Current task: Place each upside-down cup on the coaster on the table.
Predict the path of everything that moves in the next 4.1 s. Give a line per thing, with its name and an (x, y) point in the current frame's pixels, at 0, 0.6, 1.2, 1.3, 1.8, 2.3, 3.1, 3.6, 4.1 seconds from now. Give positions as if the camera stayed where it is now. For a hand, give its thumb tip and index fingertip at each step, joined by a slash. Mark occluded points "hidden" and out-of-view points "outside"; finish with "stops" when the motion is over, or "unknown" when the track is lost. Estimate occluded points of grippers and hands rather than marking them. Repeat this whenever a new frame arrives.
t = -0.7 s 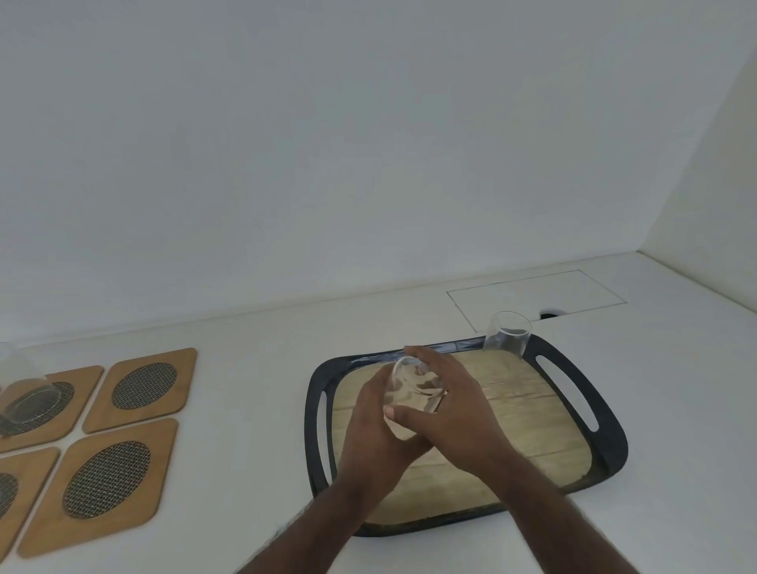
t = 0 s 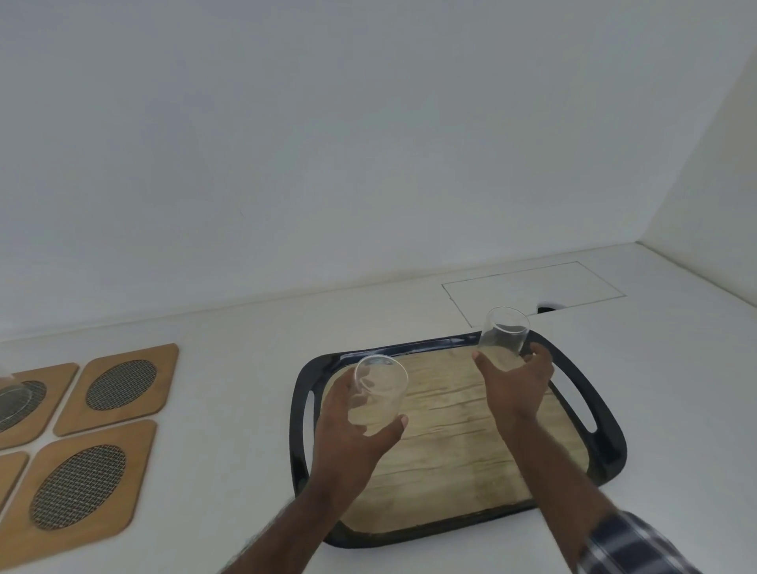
clear glass cup: (377, 394) (353, 396) (224, 440) (185, 449) (8, 479) (23, 465) (59, 461) stops
clear glass cup: (503, 337) (484, 345) (344, 382) (310, 387) (169, 399) (105, 383) (83, 358) (91, 357) (67, 364)
left hand: (406, 422)/(373, 375) (384, 422)/(347, 375) (264, 461)/(209, 414) (225, 468)/(164, 420) (77, 490)/(3, 466) (76, 480)/(19, 446) (86, 480)/(46, 448) stops
right hand: (472, 353)/(526, 346) (453, 361)/(486, 349) (316, 414)/(350, 369) (288, 420)/(318, 377) (154, 438)/(196, 387) (97, 426)/(135, 376) (65, 390)/(113, 350) (71, 392)/(120, 344) (89, 399)/(152, 358)

